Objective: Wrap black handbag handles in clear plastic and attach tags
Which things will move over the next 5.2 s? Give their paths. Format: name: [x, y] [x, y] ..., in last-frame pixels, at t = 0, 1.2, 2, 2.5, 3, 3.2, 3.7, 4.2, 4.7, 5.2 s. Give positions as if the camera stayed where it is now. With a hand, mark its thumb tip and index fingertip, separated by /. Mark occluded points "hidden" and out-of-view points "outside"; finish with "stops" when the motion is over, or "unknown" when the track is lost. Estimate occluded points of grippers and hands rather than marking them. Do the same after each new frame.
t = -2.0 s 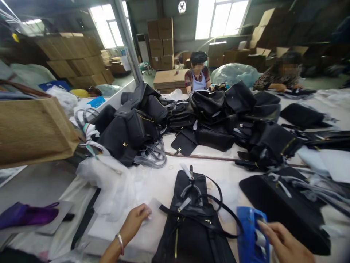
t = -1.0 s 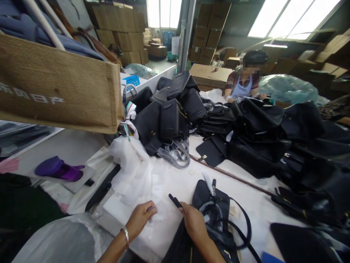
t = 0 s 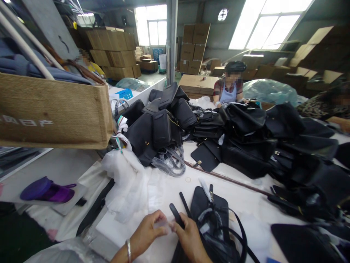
clear plastic sleeve: [167, 227] [172, 227] [173, 224] [173, 229] [173, 230] [178, 236] [178, 244] [181, 235] [185, 222] [179, 215]
left hand: [168, 230]/[165, 228] [172, 223]/[169, 228] [170, 223]/[170, 223] [168, 222]/[169, 228] [170, 226]/[172, 231] [175, 233]/[177, 238] [174, 234]/[173, 241] [181, 230]/[181, 236] [179, 227]/[183, 219] [131, 247]/[129, 243]
right hand: [172, 222]/[173, 227] [174, 227]/[174, 227] [175, 228]/[177, 231] [182, 231]/[179, 231] [186, 239]/[185, 242] [182, 246]/[178, 238] [191, 254]/[186, 243] [193, 244]/[187, 231] [197, 232]/[192, 232] [163, 241]/[159, 236]

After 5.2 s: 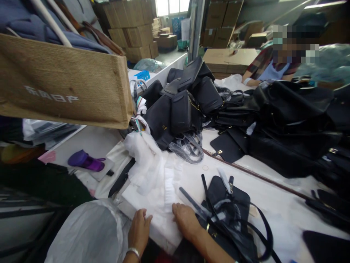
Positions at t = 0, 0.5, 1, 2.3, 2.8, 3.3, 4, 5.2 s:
black handbag with gold zipper: [221, 228] [221, 228] [221, 228] [221, 228] [221, 228] [221, 228] [224, 216] [222, 218]
clear plastic sleeve: hidden [160, 221] [165, 213] [199, 209] [202, 208] [201, 201] [203, 197] [198, 202]
left hand: [150, 216]/[148, 213] [155, 219]/[151, 225] [157, 210]/[155, 215] [181, 217]/[190, 192] [199, 206]/[197, 211] [203, 207]/[198, 204] [198, 196]/[195, 199] [196, 203]/[195, 207]
right hand: [178, 218]/[174, 213] [168, 221]/[171, 220] [174, 214]/[176, 215] [209, 216]/[204, 213] [207, 206]/[207, 210] [202, 197]/[207, 207] [216, 188]/[214, 192] [228, 212]/[223, 214]

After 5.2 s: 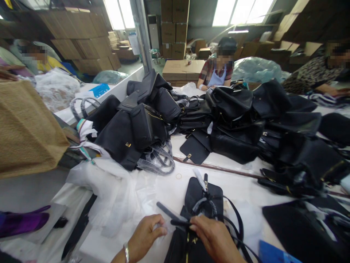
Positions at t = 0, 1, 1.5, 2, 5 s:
black handbag with gold zipper: [200, 226] [202, 231] [201, 233] [201, 231] outside
clear plastic sleeve: [167, 226] [175, 241] [181, 242] [183, 218] hidden
left hand: [164, 229]/[164, 234] [177, 239]/[174, 256] [178, 234]/[177, 247] [182, 219]/[183, 223] outside
right hand: [195, 227]/[193, 230] [185, 251]/[176, 238] [193, 247]/[189, 248] [187, 228]/[185, 216] unknown

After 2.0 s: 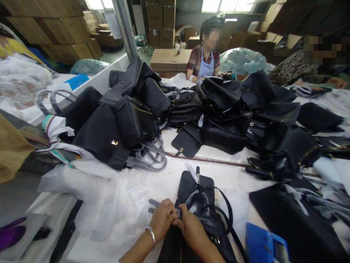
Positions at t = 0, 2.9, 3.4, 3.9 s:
black handbag with gold zipper: [194, 223] outside outside outside
clear plastic sleeve: [176, 213] hidden outside outside
left hand: [175, 214]/[176, 218] outside unknown

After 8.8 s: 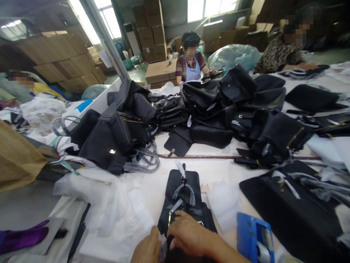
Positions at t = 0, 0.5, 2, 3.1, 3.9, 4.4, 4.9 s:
clear plastic sleeve: [163, 245] [171, 224] [178, 202] [177, 196] [179, 194] [176, 201] [168, 212]
left hand: [158, 240]/[161, 237] [168, 220]/[169, 221] [175, 202]/[175, 200] [174, 196]/[174, 199] [179, 197]/[179, 198] [184, 190]/[181, 191] [165, 212]/[163, 220]
right hand: [175, 242]/[173, 239] [180, 223]/[178, 219] [184, 198]/[181, 197] [185, 192]/[181, 192] [189, 200]/[181, 188] [168, 213]/[164, 208] [172, 211]/[167, 208]

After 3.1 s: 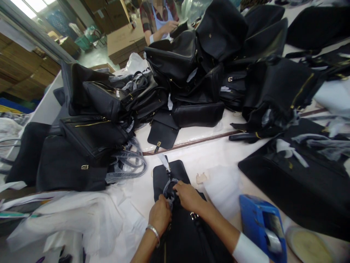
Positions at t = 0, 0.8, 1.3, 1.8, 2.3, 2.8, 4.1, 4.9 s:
black handbag with gold zipper: [183, 226] [184, 226] [182, 226] [176, 230] [177, 231] [169, 236] [172, 219] [173, 217]
clear plastic sleeve: hidden hidden hidden [158, 235] [146, 240] [147, 145] [153, 131] [153, 131]
clear plastic sleeve: [170, 200] [173, 195] [169, 208] [159, 231] [149, 231] [140, 150] [147, 134] [147, 133]
left hand: [166, 202]/[168, 204] [173, 199]/[174, 199] [177, 191]/[175, 192] [153, 238]/[154, 243] unknown
right hand: [178, 194]/[174, 194] [183, 204]/[172, 192] [161, 227]/[156, 221] [165, 226]/[158, 225] [177, 200]/[171, 199] unknown

